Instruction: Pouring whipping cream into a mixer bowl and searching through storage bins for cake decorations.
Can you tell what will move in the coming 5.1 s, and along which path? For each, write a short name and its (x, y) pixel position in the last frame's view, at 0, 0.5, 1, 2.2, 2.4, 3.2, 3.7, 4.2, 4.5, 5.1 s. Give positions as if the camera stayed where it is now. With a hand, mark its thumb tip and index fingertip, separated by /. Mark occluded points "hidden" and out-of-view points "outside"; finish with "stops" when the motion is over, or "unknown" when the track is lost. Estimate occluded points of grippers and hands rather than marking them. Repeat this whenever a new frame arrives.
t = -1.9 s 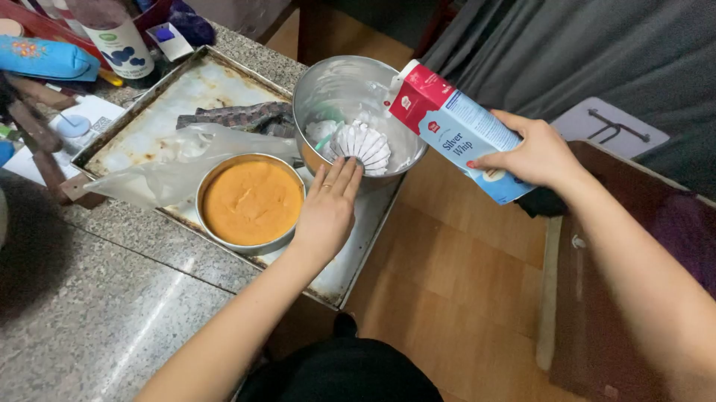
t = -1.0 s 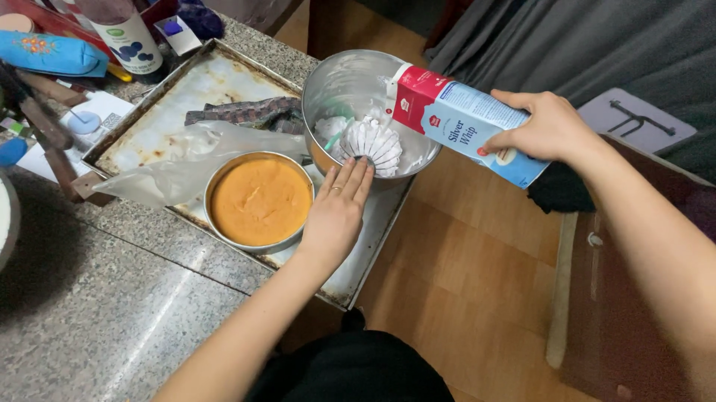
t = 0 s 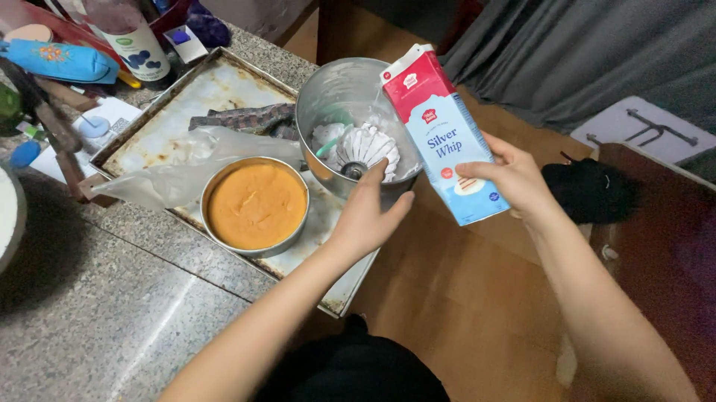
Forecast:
Silver Whip cream carton: (443, 136) (424, 153) (321, 132) (366, 91) (356, 89) (345, 75) (365, 50) (309, 62) (286, 100) (286, 109)
mint green spatula: (328, 146) (328, 146) hidden (411, 119) (408, 119) hidden hidden (400, 90) (390, 93) (379, 95)
left hand: (408, 196)/(381, 159) (444, 152)/(428, 149) (336, 145)/(317, 117) (379, 129)/(335, 55) (389, 109)/(328, 74) (399, 154)/(345, 91) (387, 114)/(376, 83) (305, 128)/(271, 32) (280, 158)/(250, 73) (277, 167)/(255, 80)
right hand: (460, 171)/(462, 134) (441, 193)/(433, 172) (380, 151)/(369, 145) (434, 156)/(409, 148) (426, 163)/(411, 128) (426, 153)/(383, 137) (434, 131)/(383, 149) (419, 138)/(416, 110) (418, 129)/(407, 109) (410, 130)/(400, 109)

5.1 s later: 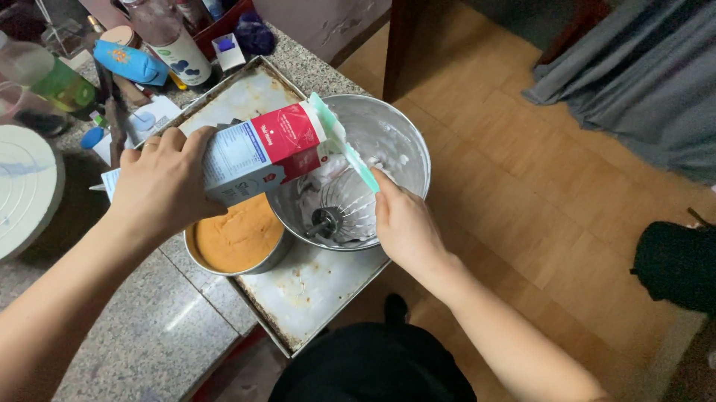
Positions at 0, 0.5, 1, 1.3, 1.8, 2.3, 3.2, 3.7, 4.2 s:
Silver Whip cream carton: (241, 156) (235, 155) (234, 154) (235, 156) (236, 157) (233, 157) (223, 160) (226, 163) (230, 163)
mint green spatula: (348, 151) (348, 156) (348, 154) (348, 158) (348, 161) (348, 163) (348, 159) (352, 128) (329, 140)
left hand: (221, 217)/(206, 127) (215, 211)/(208, 119) (217, 210)/(208, 121) (217, 213)/(206, 118) (215, 212)/(207, 119) (215, 212)/(204, 118) (209, 217)/(195, 127) (215, 216)/(192, 135) (220, 217)/(198, 138)
right hand: (379, 195)/(376, 167) (377, 198)/(372, 173) (377, 199)/(372, 174) (378, 201)/(373, 173) (378, 202)/(372, 177) (377, 204)/(372, 179) (379, 203)/(373, 177) (383, 191)/(387, 156) (367, 198)/(362, 165)

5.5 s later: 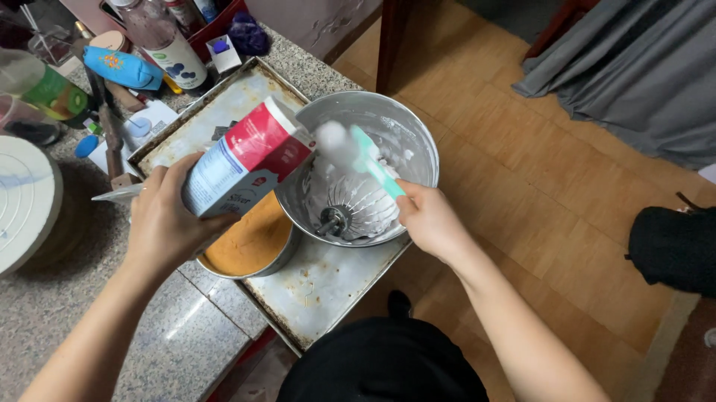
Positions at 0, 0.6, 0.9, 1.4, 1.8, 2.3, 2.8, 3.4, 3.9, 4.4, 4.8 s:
Silver Whip cream carton: (241, 165) (237, 178) (242, 210) (238, 265) (232, 279) (237, 287) (220, 282) (237, 230) (275, 188) stops
mint green spatula: (377, 168) (365, 154) (358, 166) (340, 163) (343, 169) (338, 193) (336, 179) (386, 144) (386, 126) (374, 118) (379, 86)
left hand: (233, 221)/(202, 153) (235, 231)/(192, 175) (249, 267)/(198, 214) (250, 316)/(200, 270) (247, 330)/(198, 287) (255, 338)/(204, 296) (241, 337)/(187, 291) (236, 302)/(181, 241) (281, 256)/(221, 202) (280, 255)/(221, 197) (279, 255)/(219, 196)
right hand: (395, 198)/(384, 179) (396, 189)/(391, 166) (397, 171)/(384, 166) (369, 149)/(359, 155) (366, 148)/(359, 157) (367, 176)/(357, 184) (389, 175)/(371, 174) (452, 166)/(429, 154) (484, 182)/(451, 142) (470, 177)/(446, 138) (472, 163)/(458, 127)

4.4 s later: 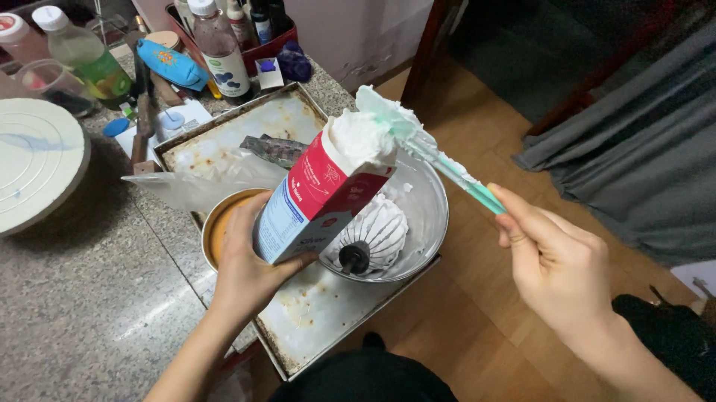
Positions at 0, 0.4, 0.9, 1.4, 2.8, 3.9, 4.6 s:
Silver Whip cream carton: (320, 192) (318, 195) (261, 180) (238, 66) (281, 79) stops
mint green spatula: (434, 154) (438, 130) (428, 173) (418, 208) (431, 201) (444, 197) (424, 183)
wire whisk attachment: (370, 238) (370, 238) (370, 238) (370, 238) (388, 220) (381, 216) (381, 215)
left hand: (312, 258)/(274, 194) (310, 259)/(271, 193) (283, 236)/(241, 181) (267, 97)/(218, 70) (366, 254)/(367, 243) (371, 224)/(362, 218) (372, 223)/(362, 220)
right hand: (507, 219)/(494, 183) (508, 208)/(498, 177) (486, 228)/(465, 210) (453, 247)/(444, 232) (442, 234)/(447, 216) (476, 213)/(473, 207) (461, 198)/(454, 201)

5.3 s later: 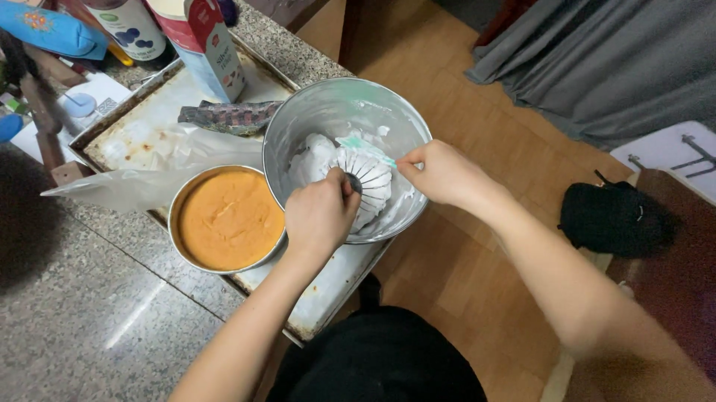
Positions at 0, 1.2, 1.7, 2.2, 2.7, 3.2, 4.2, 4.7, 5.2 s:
mint green spatula: (375, 152) (429, 144) (438, 138) outside (249, 57) (227, 54) (218, 48) (233, 16) (390, 136)
wire whisk attachment: (361, 182) (359, 182) (359, 181) (360, 181) (368, 199) hidden hidden (370, 203) (362, 177)
right hand: (401, 169)/(401, 165) (469, 153)/(461, 161) (499, 151)/(473, 159) (264, 16)/(255, 34) (244, 74)/(240, 72) (217, 79)/(215, 73) (211, 83)/(206, 79) (246, 63)/(243, 63) (443, 167)/(428, 152)

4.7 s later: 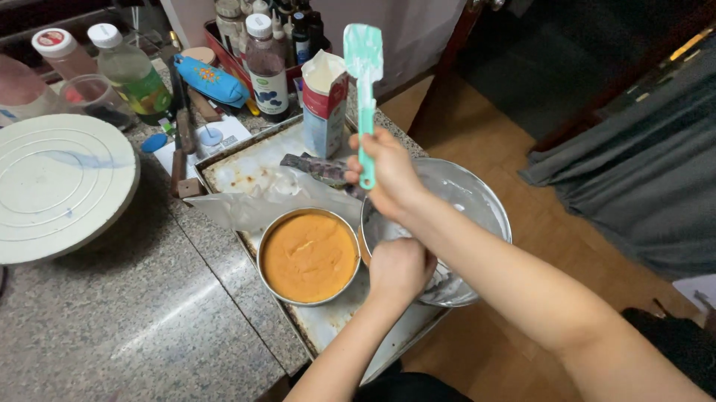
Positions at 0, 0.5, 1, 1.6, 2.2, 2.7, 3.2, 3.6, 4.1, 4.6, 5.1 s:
mint green spatula: (366, 100) (471, 212) (516, 192) (347, 42) (306, 84) (306, 84) (306, 84) (306, 84) (306, 84) hidden hidden
steel mixer bowl: (436, 231) (436, 231) (436, 231) (436, 231) (436, 231) (429, 217) (441, 224) (459, 267) outside outside outside
wire whisk attachment: (436, 268) (436, 242) (440, 242) (434, 241) (439, 238) (443, 233) (446, 230) (459, 267) outside outside outside
left hand: (430, 256)/(421, 256) (429, 253)/(419, 248) (432, 251)/(423, 247) (433, 241)/(425, 239) (432, 243)/(424, 238) (450, 192)/(442, 180) (372, 252)/(366, 274) (357, 302)/(357, 313) outside outside outside
right hand: (365, 134)/(362, 133) (517, 249)/(503, 232) (583, 226)/(572, 218) (326, 94)/(348, 61) (417, 146)/(425, 125) (491, 173)/(483, 172) (478, 160)/(468, 164) (497, 165)/(485, 168) (216, 354)/(222, 352) outside outside

